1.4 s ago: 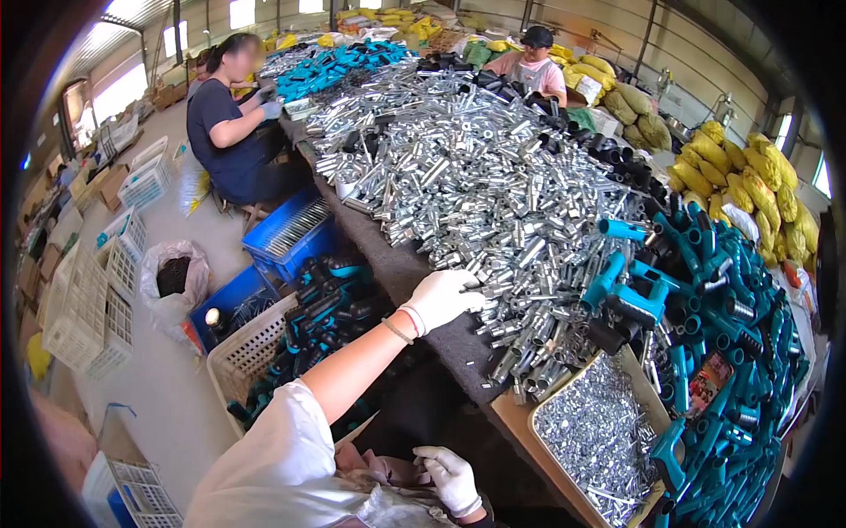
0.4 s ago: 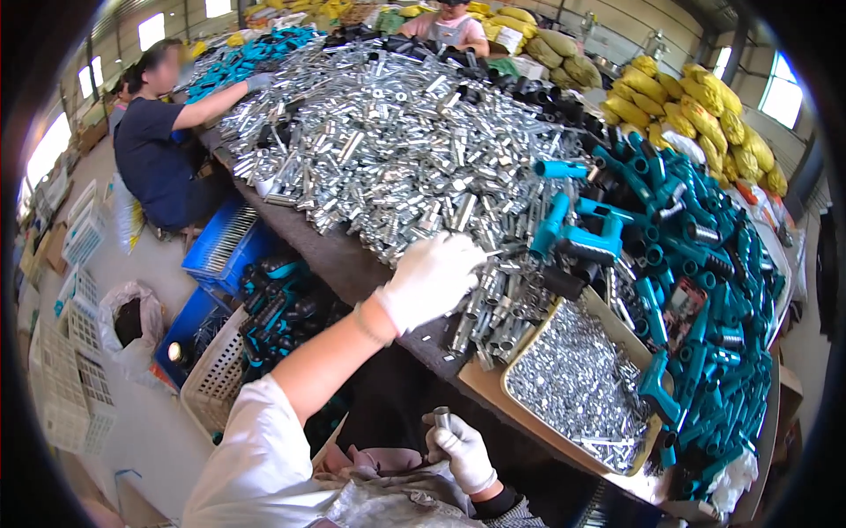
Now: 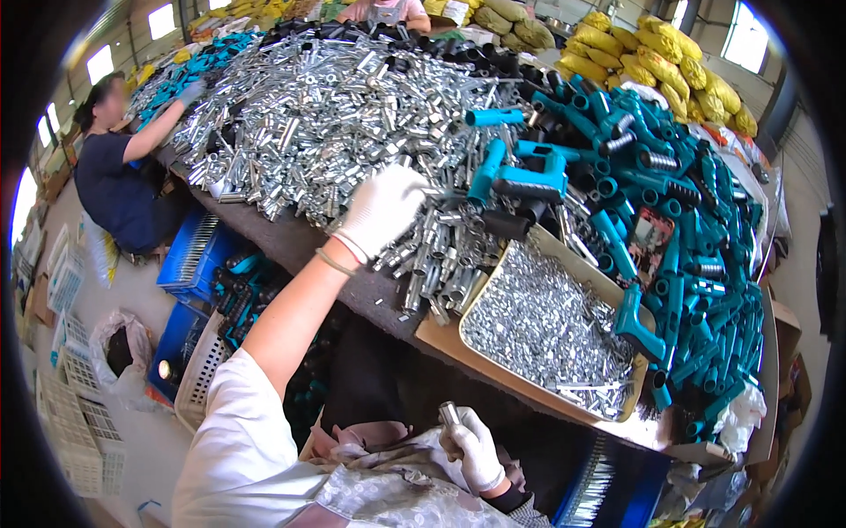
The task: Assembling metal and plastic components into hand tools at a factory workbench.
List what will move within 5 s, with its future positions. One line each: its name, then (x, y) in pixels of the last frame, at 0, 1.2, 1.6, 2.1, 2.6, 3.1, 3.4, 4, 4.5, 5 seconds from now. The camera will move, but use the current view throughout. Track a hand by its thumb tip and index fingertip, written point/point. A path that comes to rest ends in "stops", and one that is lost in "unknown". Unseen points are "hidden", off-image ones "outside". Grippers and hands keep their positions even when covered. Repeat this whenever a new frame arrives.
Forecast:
slotted steel tube: (451, 418) (464, 425) (441, 387) (423, 380) (493, 321) (514, 319) (508, 320) stops
thin steel nozzle insert: (428, 191) hidden hidden hidden (528, 332) (536, 316) stops
left hand: (419, 195)/(423, 187) (485, 455)/(485, 418) (446, 404)/(431, 363) (426, 388)/(413, 359) (495, 332)/(493, 308) (505, 335)/(509, 332) (582, 320)/(606, 284) (584, 244)/(588, 257) (500, 287)/(492, 262) (483, 340)/(495, 320)
right hand: (454, 423)/(442, 421) (485, 445)/(472, 429) (567, 271)/(566, 272) (582, 300)/(588, 292) (604, 335)/(606, 331) (613, 341)/(616, 332) (624, 325)/(624, 311) (617, 310)/(639, 288) (583, 407)/(599, 384) (530, 428)/(527, 407)

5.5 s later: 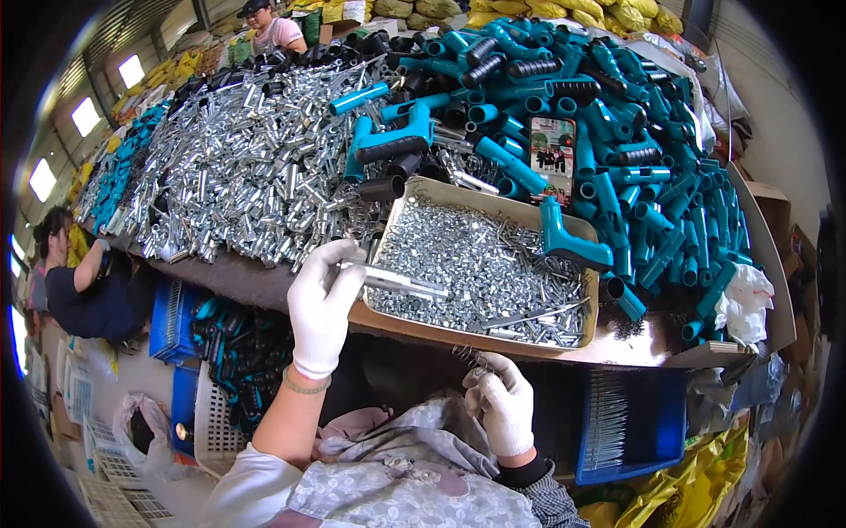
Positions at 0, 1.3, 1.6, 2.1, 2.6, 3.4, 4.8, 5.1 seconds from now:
slotted steel tube: (390, 280) (457, 410) (453, 411) (441, 399) (387, 359) (395, 380) (429, 389) (428, 389)
steel plunger rod: hidden hidden hidden (586, 417) (416, 394) (487, 369) (472, 376) (460, 383)
left hand: (358, 268)/(355, 247) (450, 425)/(450, 403) (444, 427)/(442, 404) (434, 421)/(431, 395) (380, 378)/(372, 356) (390, 403)/(379, 370) (409, 407)/(406, 383) (411, 412)/(406, 381)
right hand: (487, 374)/(478, 356) (601, 418)/(601, 415) (595, 433)/(595, 426) (590, 411)/(595, 410) (413, 404)/(409, 384) (521, 376)/(517, 369) (487, 400)/(481, 374) (463, 404)/(458, 382)

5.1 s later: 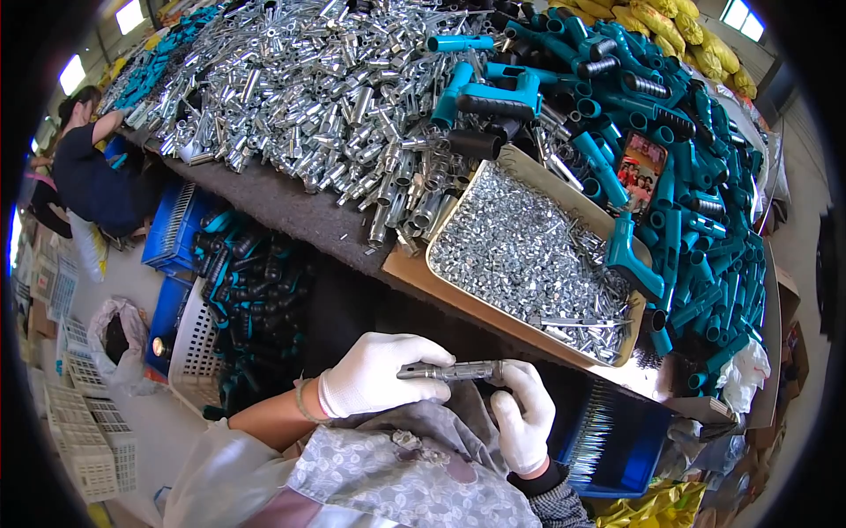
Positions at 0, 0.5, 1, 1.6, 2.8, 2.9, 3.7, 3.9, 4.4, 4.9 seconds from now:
slotted steel tube: (463, 371) (454, 368) (471, 373) (469, 378) (416, 410) (418, 410) hidden hidden hidden hidden
teal slotted barrel housing: (658, 333) (658, 333) (650, 329) (616, 305) (462, 417) (463, 418) (476, 386) (469, 376) (439, 380) (469, 389)
left hand: (444, 393)/(448, 359) (438, 386)/(435, 359) (452, 388)/(451, 362) (449, 397)/(450, 368) (439, 442)/(455, 397) (441, 443)/(458, 397) (464, 413)/(479, 369) (458, 404)/(469, 360) (454, 398)/(463, 364) (472, 409)/(475, 376)
right hand: (495, 395)/(497, 371) (578, 357)/(580, 338) (648, 350)/(668, 332) (633, 312)/(645, 297) (470, 428)/(467, 390) (470, 428)/(468, 387) (576, 256)/(578, 259) (562, 283)/(564, 278) (469, 394)/(473, 386) (484, 396)/(501, 379)

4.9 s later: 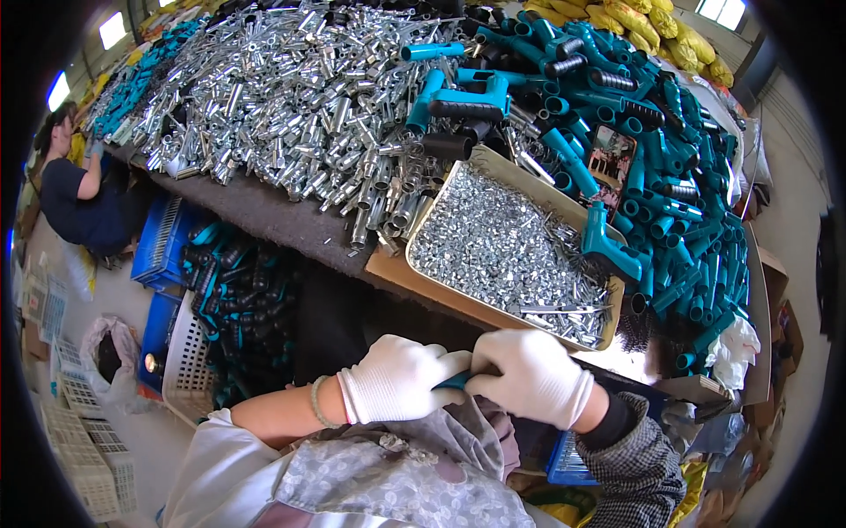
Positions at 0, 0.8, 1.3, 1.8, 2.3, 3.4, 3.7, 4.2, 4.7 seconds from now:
teal slotted barrel housing: (456, 380) (464, 392) (464, 361) (451, 337) (458, 344) (440, 359) (461, 362) (451, 343) (447, 311)
left hand: (460, 400)/(460, 367) (452, 412)/(467, 378) (437, 371)/(469, 338) (438, 365)/(441, 321) (438, 364)/(450, 324) (444, 379)/(460, 325) (444, 386)/(453, 345) (439, 372)/(437, 329) (429, 343)/(435, 314)
right hand: (470, 385)/(486, 368) (454, 411)/(466, 387) (484, 343)/(483, 338) (532, 250)/(540, 246) (541, 259)/(540, 253) (465, 367)/(464, 342) (612, 220)/(611, 194) (531, 230)/(534, 224) (514, 254)/(517, 251)

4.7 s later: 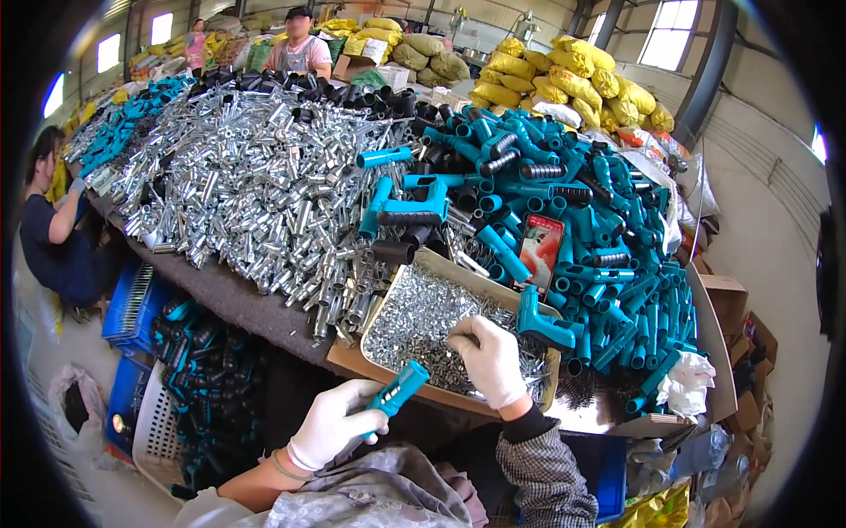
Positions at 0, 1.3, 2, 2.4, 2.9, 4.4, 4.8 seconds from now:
thin steel nozzle insert: hidden hidden (324, 445) (347, 452) hidden hidden hidden
teal slotted barrel housing: (395, 393) (413, 390) (348, 381) (385, 397) (415, 426) (431, 454) (434, 454)
black plastic sleeve: (393, 252) (393, 252) (411, 261) (448, 384) (464, 399) (439, 453) (441, 454)
left hand: (382, 421)/(386, 396) (394, 424)/(399, 388) (333, 401)/(352, 385) (373, 415)/(383, 395) (398, 447)/(411, 426) (435, 480)/(435, 437) (436, 481)/(439, 438)
right hand: (450, 341)/(453, 338) (391, 401)/(403, 388) (423, 279)/(423, 255) (478, 376)/(449, 372) (487, 396)/(480, 378) (559, 390)/(569, 383) (559, 383)/(569, 383)

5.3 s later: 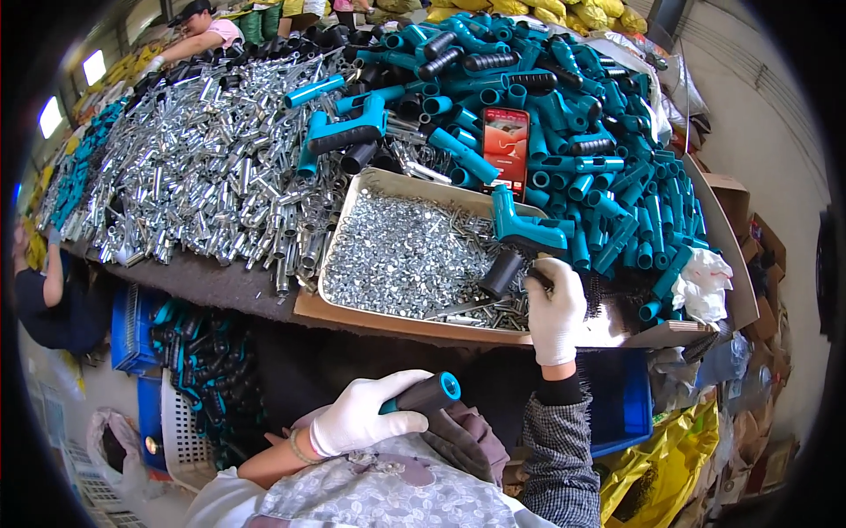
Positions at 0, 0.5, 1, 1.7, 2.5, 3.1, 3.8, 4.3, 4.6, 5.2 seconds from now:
teal pistol-grip handle: (521, 227) (521, 227) (521, 227) (520, 217) (467, 369) (445, 383) (437, 399) (390, 351) (383, 366) (364, 364)
teal slotted barrel housing: (422, 395) (415, 386) (396, 386) (389, 374) (355, 374) (349, 416) (339, 401) (310, 385) (309, 394) (303, 392)
black plastic sleeve: (427, 393) (419, 384) (412, 381) (391, 373) (360, 371) (358, 417) (356, 405) (308, 384) (305, 394) (298, 392)
dark coil spring: (539, 279) (551, 265) (511, 296) (435, 349) (405, 353) hidden hidden hidden hidden hidden
left hand: (426, 424)/(429, 376) (423, 415)/(420, 366) (413, 414)/(415, 361) (403, 407)/(394, 351) (366, 403)/(359, 350) (339, 435)/(361, 412) (342, 419)/(345, 386) (351, 408)/(343, 389) (350, 406)/(343, 393) (339, 408)/(331, 389)
right hand: (533, 278)/(544, 266) (540, 268)/(547, 258) (432, 358)/(434, 354) (543, 242)/(534, 206) (479, 347)/(447, 337) (419, 433)/(380, 427) (488, 362)/(458, 313) (448, 376)/(425, 349) (438, 379)/(417, 361) (417, 389)/(398, 382)

